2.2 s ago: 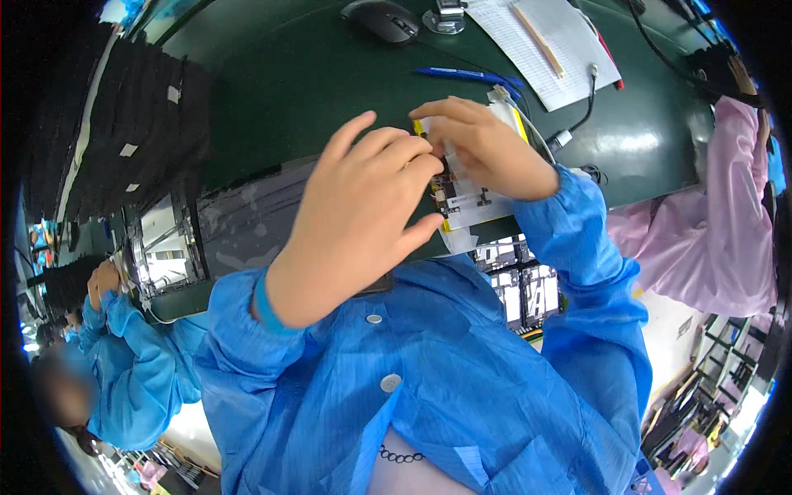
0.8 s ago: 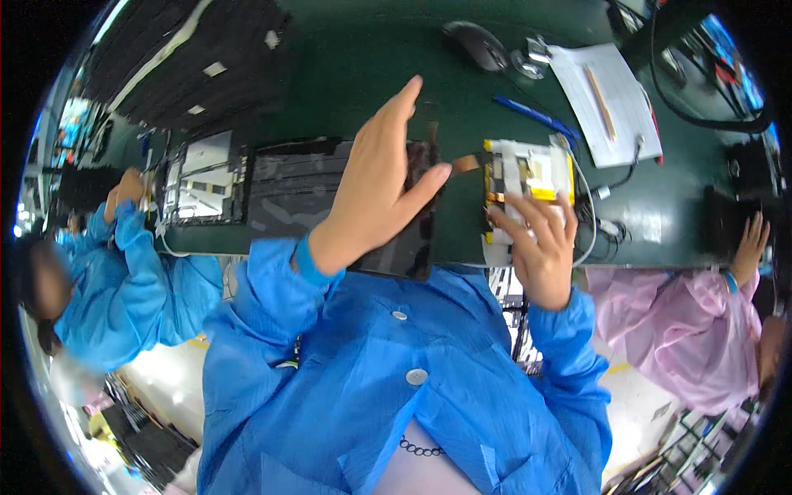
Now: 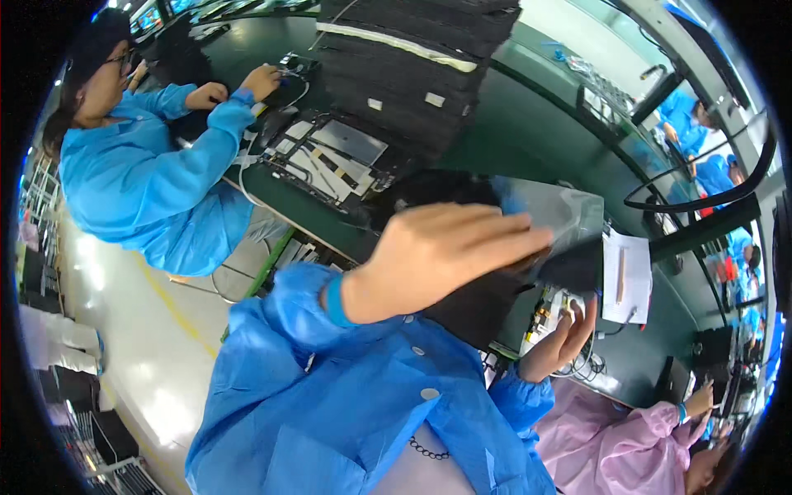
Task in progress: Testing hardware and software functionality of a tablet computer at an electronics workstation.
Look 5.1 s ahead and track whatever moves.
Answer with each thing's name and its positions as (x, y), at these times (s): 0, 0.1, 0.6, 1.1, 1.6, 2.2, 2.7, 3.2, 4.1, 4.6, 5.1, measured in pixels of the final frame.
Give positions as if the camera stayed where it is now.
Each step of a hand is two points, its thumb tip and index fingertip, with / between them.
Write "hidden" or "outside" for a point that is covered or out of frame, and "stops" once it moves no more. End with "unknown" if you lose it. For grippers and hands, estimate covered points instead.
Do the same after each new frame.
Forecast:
black tablet display assembly: (507, 217) (542, 212) (468, 259) (466, 261) (466, 261) (466, 261) (466, 261) (453, 271) (554, 136) (521, 111) (521, 111)
black foam pad: (476, 309) (476, 309) (476, 309) (476, 309) (476, 309) (476, 309) (476, 309) (496, 319) (567, 160) (515, 129) (515, 129)
blue pen: (584, 270) (584, 270) (584, 270) (562, 257) (635, 296) (526, 372) (546, 376) (504, 384) (614, 164) (636, 148) (621, 240)
left hand: (494, 261)/(531, 237) (530, 218)/(547, 185) (493, 249)/(496, 248) (489, 340)/(514, 312) (464, 344)/(506, 280) (424, 308)/(427, 225) (398, 302)/(402, 209) (403, 300)/(413, 218) (531, 158)/(525, 99) (592, 169)/(597, 138) (619, 170)/(617, 158)
right hand: (566, 318)/(589, 297) (578, 312)/(614, 298) (490, 304)/(493, 276) (574, 268)/(574, 246) (620, 290)/(627, 270) (499, 332)/(509, 344) (526, 340)/(529, 342) (505, 344)/(507, 343) (596, 157)/(603, 154) (618, 138)/(622, 139) (621, 223)/(628, 204)

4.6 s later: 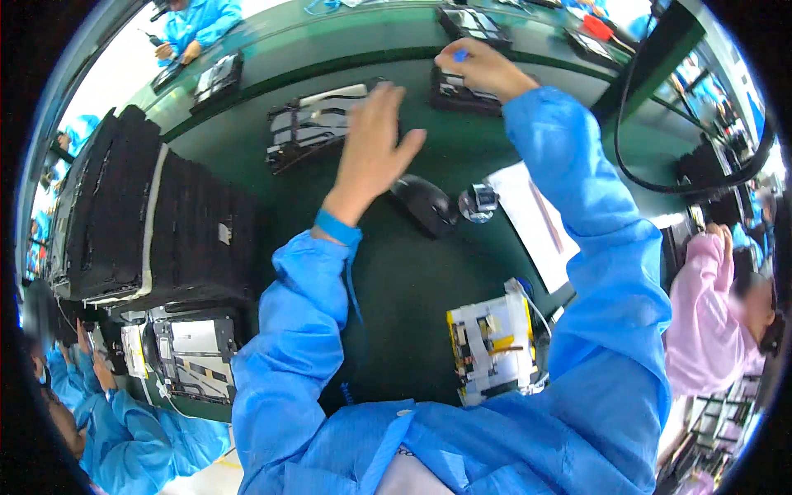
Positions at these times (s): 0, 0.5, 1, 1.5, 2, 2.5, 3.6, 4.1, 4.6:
black tablet display assembly: (198, 356) (198, 356) (198, 356) (214, 357) (312, 381) (330, 374) (336, 369) (317, 392) (360, 372)
black foam pad: hidden (246, 369) (246, 369) (271, 374) (343, 429) (358, 434) stops
blue pen: (460, 56) (514, 213) (466, 232) (421, 249) stops
clear protective screen film: hidden hidden hidden hidden hidden hidden hidden (316, 387) (361, 371)
left hand: (420, 135)/(399, 91) (446, 126)/(440, 98) (183, 409)/(167, 397) (180, 382)/(173, 375) (258, 401)/(263, 397) (256, 364)/(254, 342) (230, 333)/(239, 328) (175, 462)/(156, 414) (291, 440)/(307, 441)
right hand: (429, 61)/(439, 54) (504, 176)/(497, 147) (327, 272)/(289, 266) (271, 343)/(274, 312) (396, 346)/(380, 310) (379, 384)/(341, 365) (432, 412)/(396, 399) (452, 387)/(406, 365) (436, 322)/(424, 306)

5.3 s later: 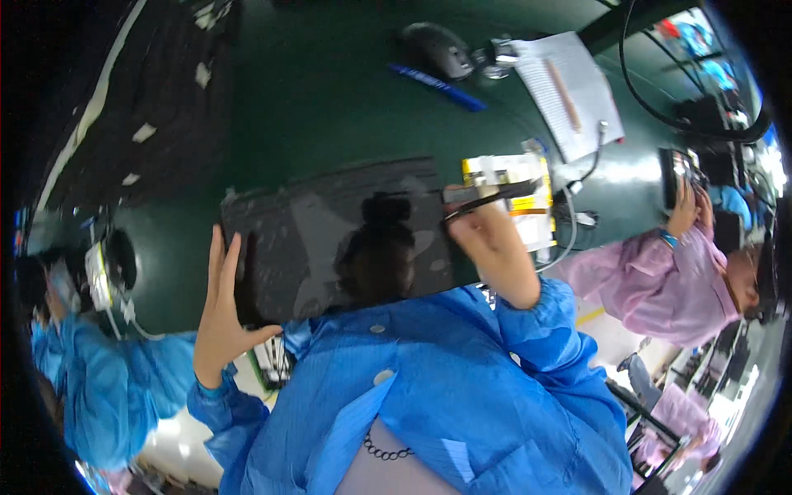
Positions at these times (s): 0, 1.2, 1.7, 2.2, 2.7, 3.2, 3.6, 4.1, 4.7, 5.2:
left hand: (291, 330)/(238, 238) (465, 203)/(446, 206) (469, 217)/(458, 220) (437, 212)/(431, 212) (442, 211)/(433, 211) (444, 207)/(436, 206) (498, 250)/(496, 211) (463, 235)/(466, 225) (459, 227)/(458, 219) (457, 229)/(460, 223)
right hand: (453, 228)/(453, 203) (496, 227)/(502, 196) (480, 225)/(487, 218) (492, 222)/(492, 214) (483, 236)/(471, 214) (480, 236)/(472, 211) (483, 227)/(495, 209) (489, 236)/(491, 218) (497, 234)/(494, 222) (491, 249)/(483, 224)

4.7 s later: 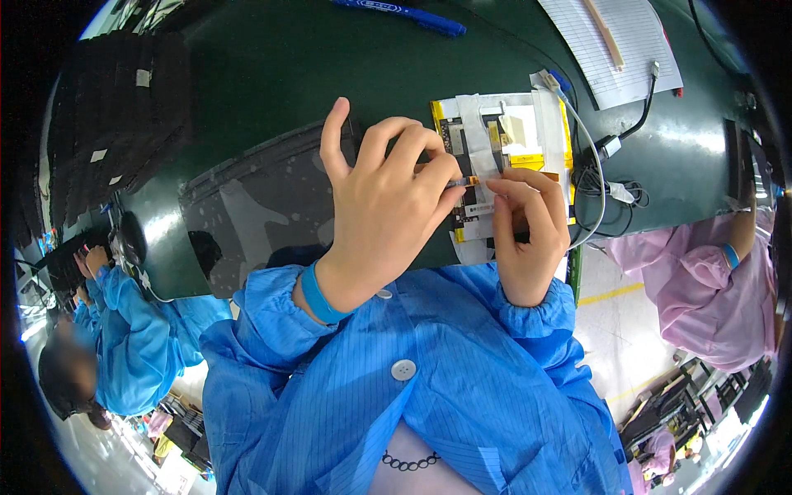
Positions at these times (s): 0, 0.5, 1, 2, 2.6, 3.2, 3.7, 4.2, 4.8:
black tablet display assembly: (282, 210) (282, 210) (282, 210) (318, 212) (279, 225) stops
white USB cable: (599, 163) (599, 163) (599, 163) (599, 163) (599, 163) (599, 163) (599, 163) (585, 96) (533, 211)
clear protective screen film: (282, 210) (282, 210) (282, 210) (318, 212) (279, 225) stops
left hand: (448, 189)/(444, 179) (447, 190)/(447, 184) (447, 199)/(446, 174) (192, 194)/(199, 180) (212, 261)/(206, 259) (230, 336)/(222, 333) (179, 257)/(159, 220) (396, 220)/(347, 116) (378, 229)/(362, 108)
right hand: (503, 200)/(497, 185) (496, 218)/(481, 186) (479, 215)/(472, 190) (560, 128)/(532, 110) (393, 224)/(330, 180) (351, 232)/(297, 197) (601, 223)/(602, 203) (590, 106)/(596, 97) (421, 230)/(436, 228)

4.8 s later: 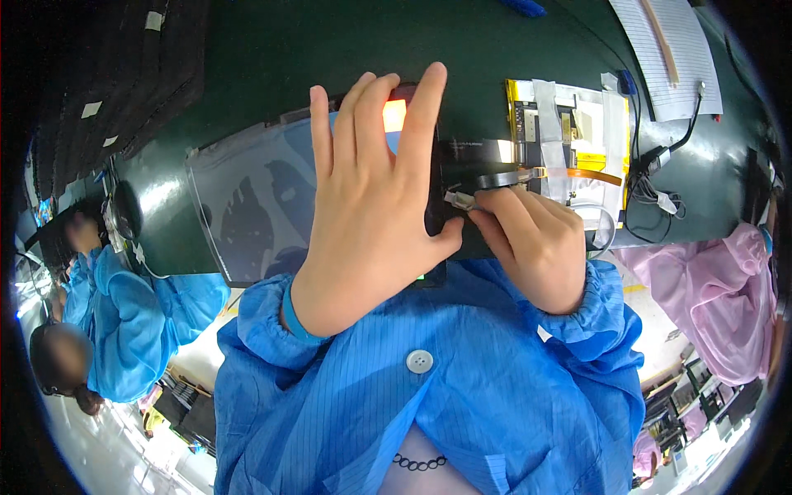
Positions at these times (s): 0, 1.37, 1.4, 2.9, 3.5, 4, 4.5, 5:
black tablet display assembly: (307, 192) (303, 218) (303, 216) (326, 205) (332, 209) (308, 209) (316, 206) (301, 201)
white USB cable: (600, 213) (575, 211) (577, 209) (442, 242) (446, 238) (444, 239) (584, 223) (637, 281)
clear protective screen film: (307, 192) (303, 218) (303, 216) (326, 205) (332, 209) (308, 209) (316, 206) (301, 201)
left hand: (426, 210)/(439, 70) (422, 249)/(377, 104) (426, 249)/(403, 106) (205, 222)/(186, 170) (211, 224)/(189, 169) (423, 250)/(401, 112) (427, 247)/(404, 122) (349, 241)/(234, 126)
right hand: (476, 216)/(495, 216) (464, 241)/(478, 231) (463, 243)/(477, 232) (457, 256)/(474, 246) (468, 251)/(468, 235) (458, 252)/(475, 247) (478, 260)/(470, 248) (700, 171)/(699, 170)

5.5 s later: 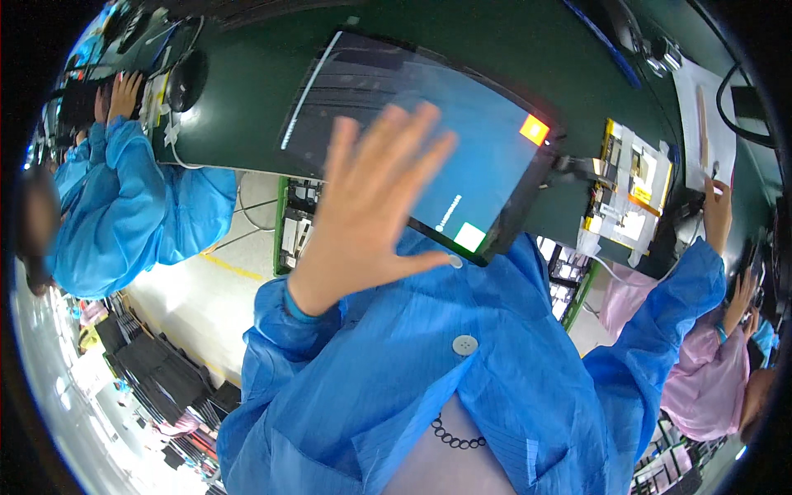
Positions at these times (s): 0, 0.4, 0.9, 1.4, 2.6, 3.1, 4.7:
black USB cable: (714, 176) (716, 182) (706, 194) (673, 196) (691, 215) stops
clear protective screen film: (427, 136) (427, 136) (427, 136) (418, 134) (418, 140) (433, 129) (412, 203)
left hand: (450, 256)/(448, 135) (487, 266)/(523, 188) (427, 164)/(409, 120) (327, 174)/(309, 84) (337, 179)/(300, 99) (345, 87)/(353, 89) (278, 105)/(290, 86)
right hand: (707, 180)/(714, 182) (712, 184)/(718, 173) (740, 179)/(736, 176) (684, 220)/(688, 196) (540, 226)/(534, 192) (598, 203)/(601, 167) (456, 322)/(440, 301)

